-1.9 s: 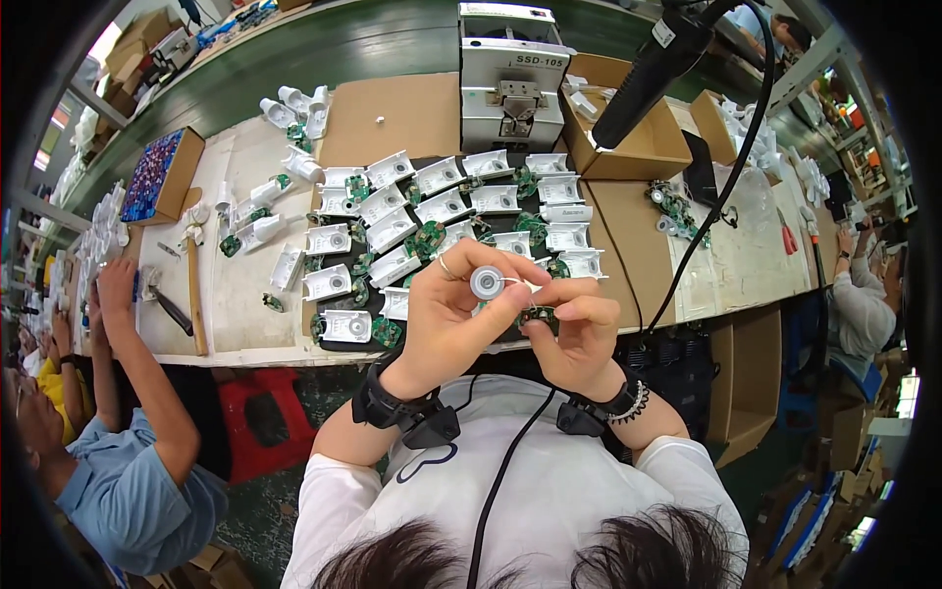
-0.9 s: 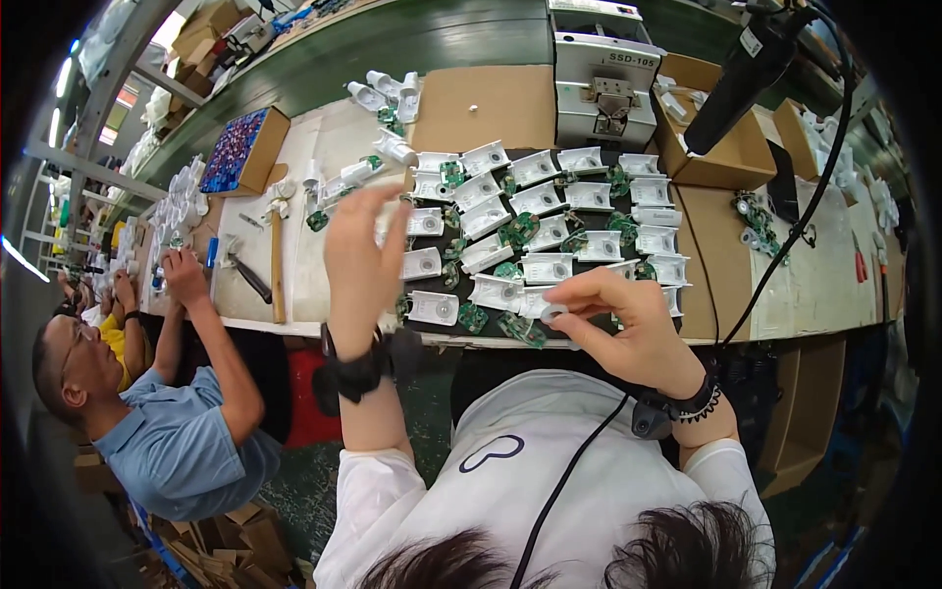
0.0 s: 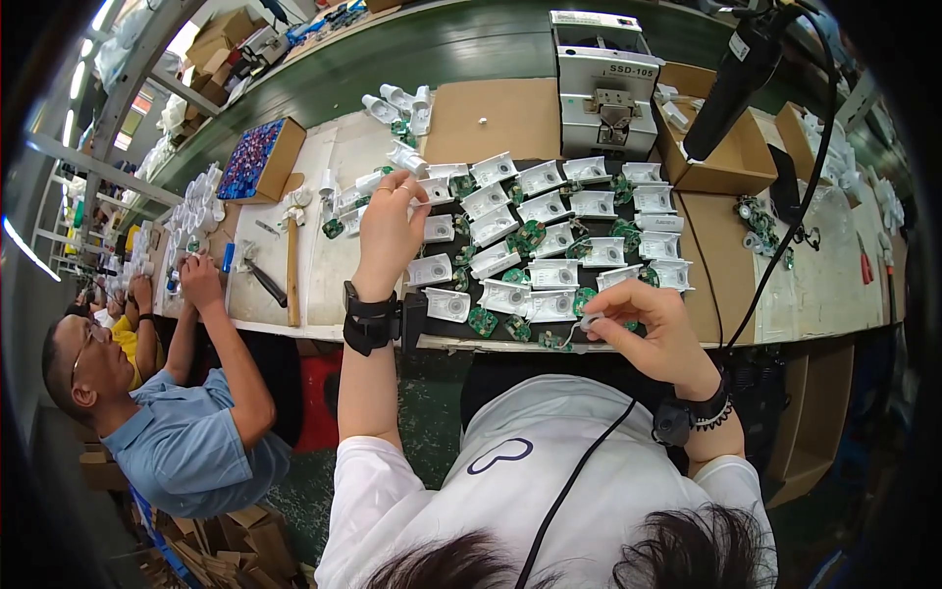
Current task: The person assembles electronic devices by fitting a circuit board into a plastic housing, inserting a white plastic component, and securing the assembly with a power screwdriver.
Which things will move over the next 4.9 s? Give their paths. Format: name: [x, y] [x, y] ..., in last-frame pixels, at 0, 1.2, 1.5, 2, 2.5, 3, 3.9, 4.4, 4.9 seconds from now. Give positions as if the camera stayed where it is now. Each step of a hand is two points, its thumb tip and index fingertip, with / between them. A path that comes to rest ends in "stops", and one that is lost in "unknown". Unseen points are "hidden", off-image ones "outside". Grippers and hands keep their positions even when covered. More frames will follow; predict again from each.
green circuit board with wired round button: [555, 340] [557, 324] [563, 319] [568, 338] [567, 347] [565, 359] [573, 374] [561, 376] [560, 377]
white curved plastic housing: [433, 191] [557, 279] [562, 279] [574, 295] [589, 305] [592, 314] [606, 333] [602, 338] [601, 341]
left hand: [422, 205]/[420, 198] [551, 300]/[550, 260] [556, 302]/[556, 263] [557, 320]/[571, 288] [557, 326]/[584, 299] [556, 335]/[591, 308] [558, 354]/[602, 340] [555, 361]/[587, 354] [549, 362]/[589, 353]
right hand: [598, 324]/[590, 309] [586, 276]/[589, 263] [585, 268]/[592, 263] [593, 286]/[604, 282] [602, 298]/[613, 278] [599, 310]/[597, 292] [611, 347]/[595, 317] stops

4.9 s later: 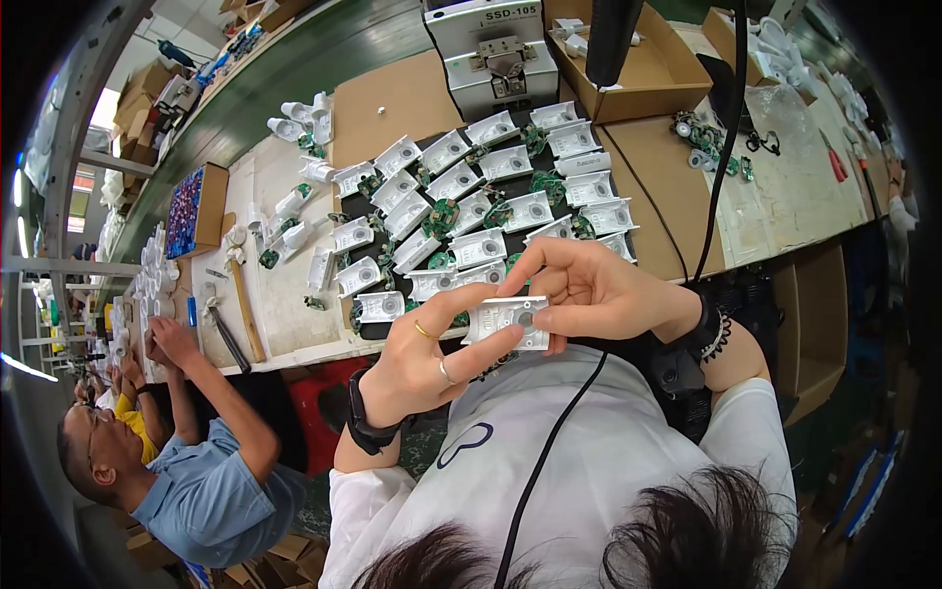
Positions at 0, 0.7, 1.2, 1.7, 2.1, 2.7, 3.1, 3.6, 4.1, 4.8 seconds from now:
green circuit board with wired round button: [493, 364] [339, 331] [318, 243] hidden hidden hidden hidden hidden hidden hidden
white curved plastic housing: [511, 324] [336, 282] [313, 221] [328, 210] hidden hidden hidden hidden hidden hidden
white curved plastic housing: [397, 155] [397, 155] [397, 155] [376, 153] [360, 152] [364, 139] [360, 147] [344, 148] [401, 277] [467, 290]
left hand: [486, 347]/[516, 333] [328, 316]/[330, 296] [308, 231]/[311, 216] [335, 214]/[339, 199] [340, 203]/[346, 191] [350, 199]/[361, 186] [350, 212]/[361, 191] [338, 231]/[312, 179] [418, 297]/[393, 243] [475, 317]/[468, 266]
right hand: [537, 324]/[511, 295] [501, 323]/[461, 291] [406, 193]/[393, 177] [376, 159]/[380, 154] [381, 143]/[386, 143] [380, 135]/[383, 129] [374, 138]/[375, 128] [366, 139]/[370, 126] [527, 229]/[507, 210] [704, 143]/[707, 130]

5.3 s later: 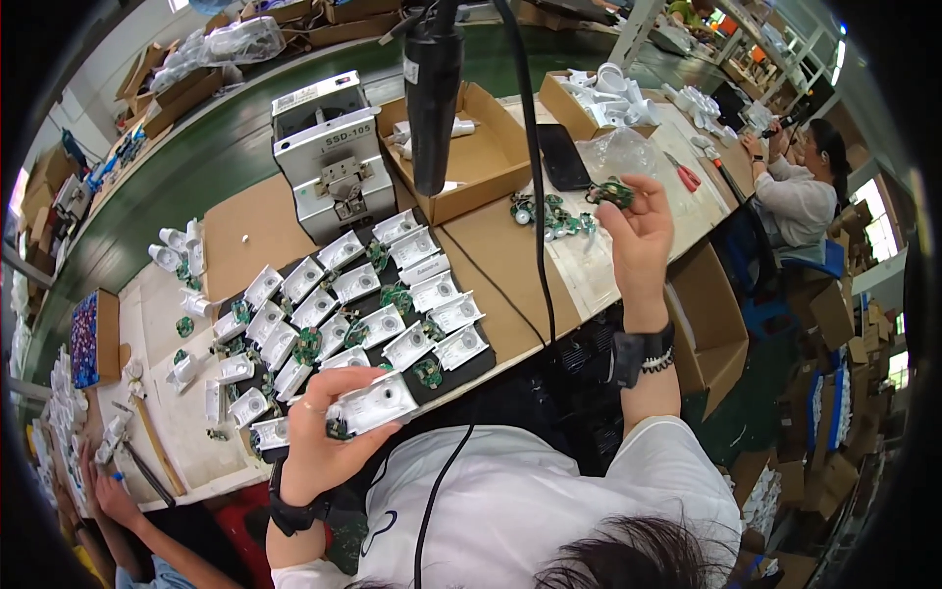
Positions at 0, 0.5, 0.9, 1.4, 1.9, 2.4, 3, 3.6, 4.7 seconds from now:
white curved plastic housing: [375, 403] [458, 436] [457, 455] [442, 447] [438, 406] [431, 387] [425, 411] [420, 391] [408, 394]
green circuit board with wired round button: [611, 193] [419, 347] [400, 353] [395, 331] [360, 348] hidden hidden hidden hidden
left hand: [392, 419]/[365, 380] [460, 467]/[456, 408] [455, 494]/[468, 428] [443, 484]/[441, 416] [450, 431]/[431, 382] [448, 414]/[422, 371] [444, 413]/[414, 394] [433, 396]/[407, 373] [432, 402]/[397, 390]
right hand: [593, 211]/[608, 181] [425, 357]/[414, 334] [399, 367]/[381, 346] [449, 349]/[426, 330] [432, 337]/[422, 323] [441, 379]/[425, 365] [456, 380]/[446, 368] [443, 379]/[440, 367] [418, 377]/[425, 373]

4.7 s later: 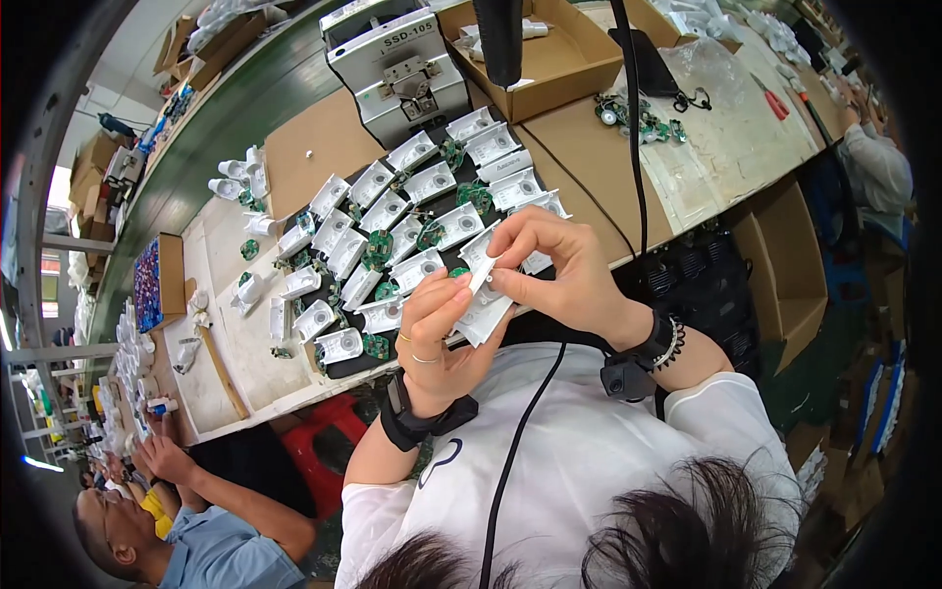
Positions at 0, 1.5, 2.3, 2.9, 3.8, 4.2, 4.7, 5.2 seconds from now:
white curved plastic housing: [483, 299] [470, 303] [467, 344] [482, 362] [437, 346] [213, 347] [247, 278] [259, 241]
green circuit board with wired round button: hidden hidden hidden hidden [404, 358] [244, 377] hidden hidden
left hand: [508, 311]/[469, 292] [490, 346]/[470, 303] [490, 388]/[480, 360] [499, 402]/[493, 376] [464, 375]/[440, 323] [227, 336]/[223, 314] [247, 280]/[235, 256] [278, 248]/[256, 218]
right hand: [494, 280]/[503, 275] [514, 315]/[504, 304] [520, 344]/[507, 356] [526, 353]/[520, 353] [490, 346]/[471, 341] [436, 304]/[400, 283] [312, 253]/[302, 225] [330, 259]/[320, 239]

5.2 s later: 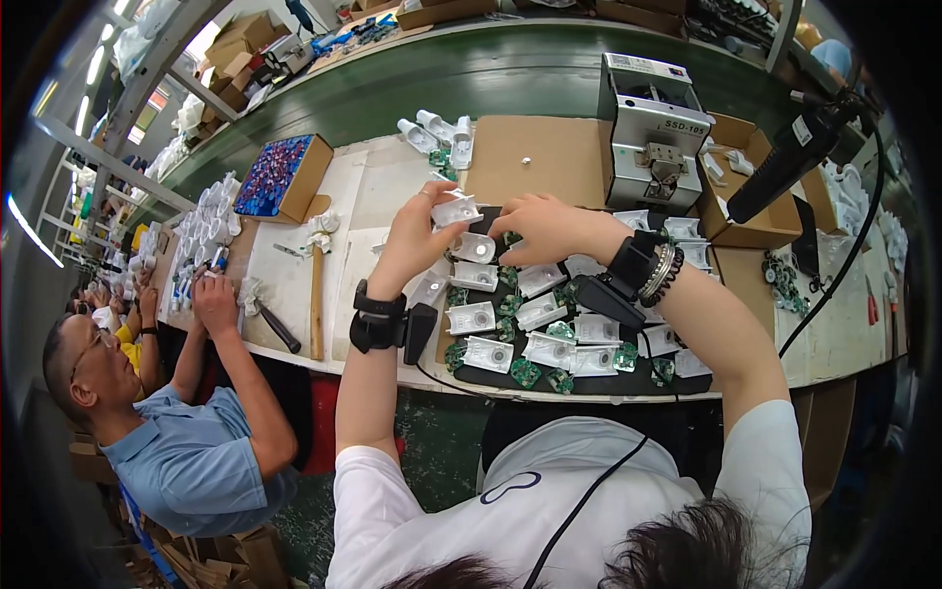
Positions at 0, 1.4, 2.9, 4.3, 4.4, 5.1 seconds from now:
white curved plastic housing: [455, 211] [488, 214] stops
left hand: [463, 227]/[455, 186] [476, 228]/[495, 190] [463, 262]/[460, 230] [642, 367]/[636, 358] [643, 365]/[638, 357] [643, 378]/[657, 364]
right hand: [507, 266]/[500, 242] [524, 226]/[523, 217] [690, 256]/[663, 218] [704, 381]/[702, 373] [704, 383]/[703, 374] [826, 365]/[833, 350]

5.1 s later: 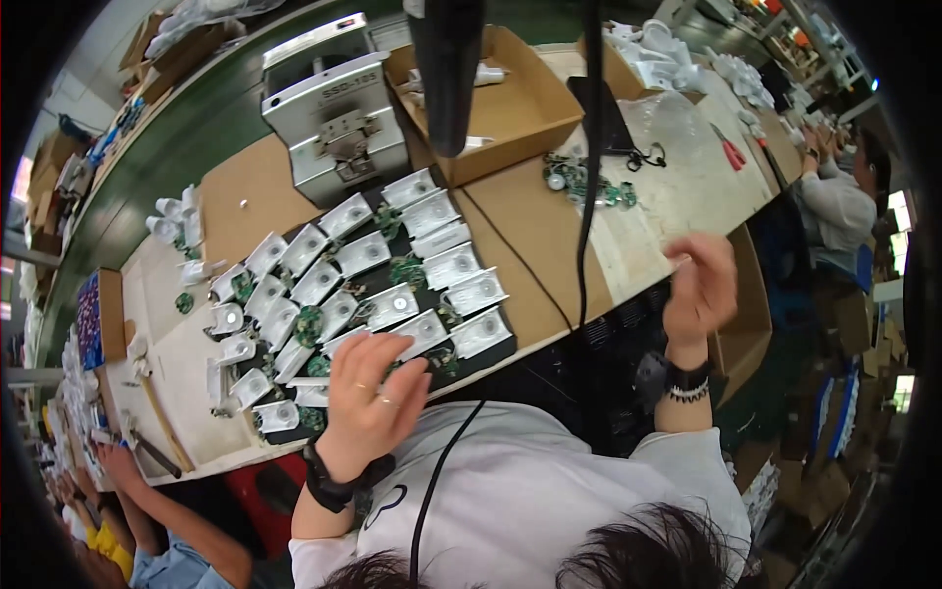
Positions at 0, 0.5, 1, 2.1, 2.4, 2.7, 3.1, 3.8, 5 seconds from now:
white cylindrical plastic nozzle component: hidden hidden hidden [537, 80] [645, 337] [529, 318] [520, 322] stops
left hand: [420, 378]/[419, 364] [404, 360]/[404, 350] [423, 358]/[423, 348] [453, 353]/[446, 340] [481, 363]/[477, 346] [479, 361]/[476, 350] [471, 364]/[474, 354] [477, 361]/[500, 334] [487, 368]/[492, 334]
right hand: [671, 262]/[674, 242] [573, 203]/[574, 187] [585, 218]/[588, 210] [534, 92]/[519, 74] [636, 343]/[630, 276] [547, 337]/[532, 306] [542, 331]/[523, 309] [544, 330]/[522, 314] [498, 101]/[490, 72]

